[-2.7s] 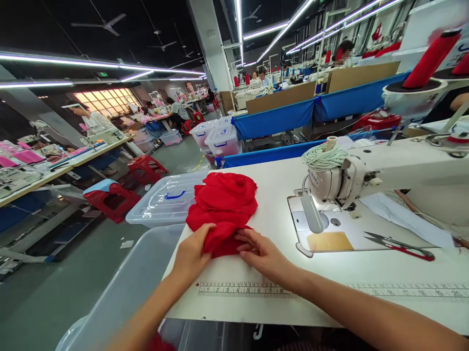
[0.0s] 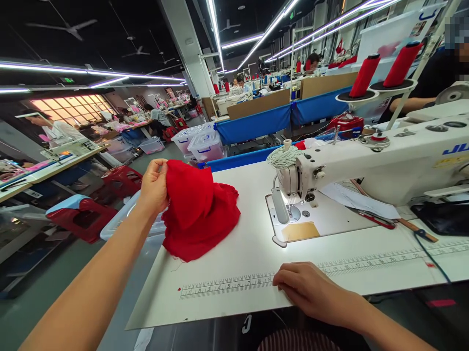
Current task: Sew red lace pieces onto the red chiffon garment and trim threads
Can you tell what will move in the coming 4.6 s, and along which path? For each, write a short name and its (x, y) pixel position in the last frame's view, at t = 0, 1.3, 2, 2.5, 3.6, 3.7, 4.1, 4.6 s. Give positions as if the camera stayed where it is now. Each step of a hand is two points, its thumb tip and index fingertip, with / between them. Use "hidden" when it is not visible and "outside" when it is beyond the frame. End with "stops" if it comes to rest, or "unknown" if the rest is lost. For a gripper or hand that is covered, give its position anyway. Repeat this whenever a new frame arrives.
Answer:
red chiffon piece with lace: (188, 192) (277, 271) (297, 273) (326, 256) (319, 246) (318, 246) (320, 247) (324, 255)
left hand: (172, 164)/(175, 168) (256, 241)/(258, 246) (300, 259)/(293, 266) (298, 229)/(290, 236) (298, 228)/(296, 228) (298, 228)/(295, 229) (292, 221)/(294, 228) (296, 228)/(299, 231)
right hand: (287, 287)/(275, 292) (309, 241)/(305, 233) (301, 242)/(294, 246) unknown

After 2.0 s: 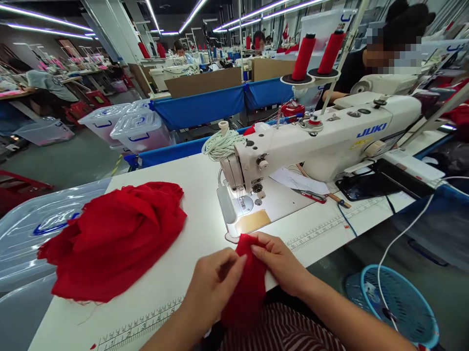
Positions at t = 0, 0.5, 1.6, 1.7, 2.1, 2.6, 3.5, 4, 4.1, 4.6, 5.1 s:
red chiffon piece with lace: (245, 281) (274, 250) (268, 241) (267, 241) (268, 242) (272, 249) (274, 251) (270, 247) (268, 247) (239, 267) (240, 275)
left hand: (248, 263)/(243, 271) (246, 228)/(239, 237) (247, 227)/(246, 225) (246, 227)/(245, 226) (240, 220)/(244, 226) (245, 226)/(249, 227) (244, 227)/(251, 229) (243, 220)/(245, 228) (242, 220)/(242, 225) (205, 275)/(203, 298) (229, 237)/(223, 250)

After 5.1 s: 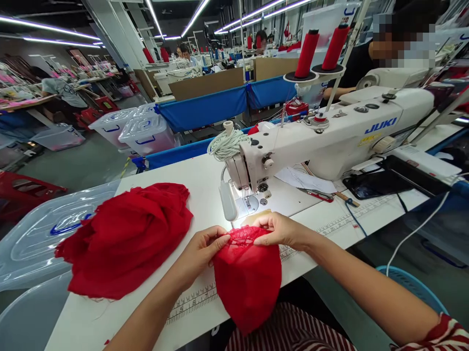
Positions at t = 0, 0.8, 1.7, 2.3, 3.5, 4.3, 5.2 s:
red chiffon piece with lace: (248, 275) (250, 261) (249, 261) (246, 263) (243, 262) (262, 241) (265, 245)
left hand: (236, 237)/(230, 250) (246, 221)/(238, 231) (246, 221)/(230, 236) (244, 219)/(236, 233) (245, 225)/(228, 234) (251, 221)/(256, 215) (253, 222)/(259, 218)
right hand: (252, 246)/(251, 240) (253, 223)/(251, 224) (251, 226)/(250, 231) (252, 227)/(251, 231) (251, 225)/(255, 230) (258, 222)/(256, 218) (263, 224)/(253, 222)

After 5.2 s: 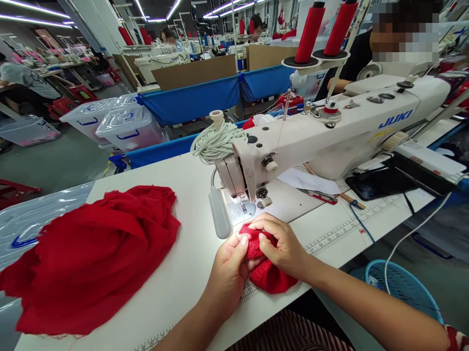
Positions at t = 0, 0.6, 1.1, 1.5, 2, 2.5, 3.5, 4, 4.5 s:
red chiffon piece with lace: (266, 264) (267, 268) (269, 265) (266, 263) (266, 267) (269, 261) (272, 268) (273, 268) (240, 267)
left hand: (251, 236)/(258, 229) (254, 239)/(259, 235) (250, 233)/(257, 227) (242, 228)/(247, 235) (240, 227)/(240, 232) (253, 234)/(255, 234) (254, 237)/(259, 236) (250, 234)/(255, 236) (218, 251)/(214, 262)
right hand: (263, 237)/(251, 235) (253, 238)/(250, 234) (256, 233)/(259, 238) (250, 239)/(261, 244) (252, 239)/(267, 251) (260, 231)/(261, 232) (257, 237)/(250, 240) (259, 237)/(251, 240) (278, 246)/(286, 239)

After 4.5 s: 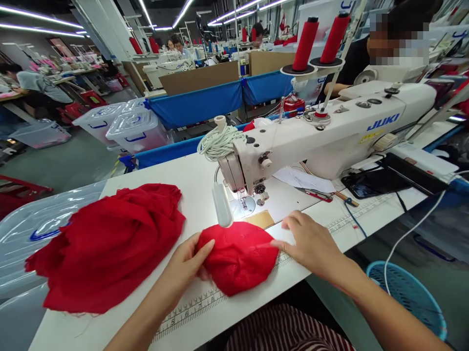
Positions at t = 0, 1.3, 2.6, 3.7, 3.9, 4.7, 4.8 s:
red chiffon piece with lace: (238, 256) (261, 281) (257, 264) (262, 270) (263, 269) (220, 272) (215, 267)
left hand: (218, 241)/(215, 252) (244, 236)/(238, 252) (233, 224)/(235, 230) (248, 236)/(251, 240) (245, 232)/(250, 237) (106, 230)/(104, 208) (80, 226)/(77, 213)
right hand: (274, 239)/(281, 233) (243, 238)/(243, 238) (250, 230)/(241, 226) (246, 231)/(243, 235) (253, 229)/(245, 232) (234, 275)/(218, 271) (225, 277)/(210, 266)

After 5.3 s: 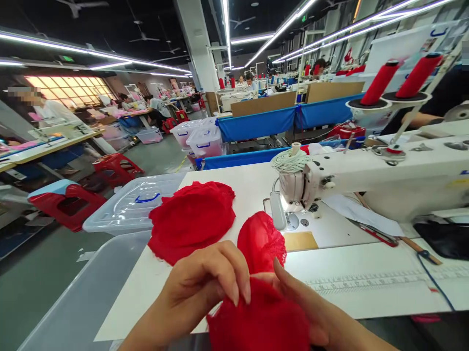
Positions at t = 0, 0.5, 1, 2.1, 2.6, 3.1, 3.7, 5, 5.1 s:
red chiffon piece with lace: (258, 320) (260, 299) (286, 323) (291, 274) (287, 275) (288, 279) (304, 267) stops
left hand: (223, 290)/(234, 316) (244, 248)/(232, 267) (287, 333)/(277, 317) (289, 229)/(292, 243) (291, 239)/(289, 244) (295, 254)/(294, 265) (290, 237)/(291, 241) stops
right hand: (273, 264)/(250, 286) (297, 333)/(271, 321) (298, 346)/(287, 321) (294, 235)/(291, 238) (294, 233)/(292, 239) (289, 241)/(295, 255) (307, 243)/(304, 249) (305, 236)/(300, 232) (296, 237)/(293, 233)

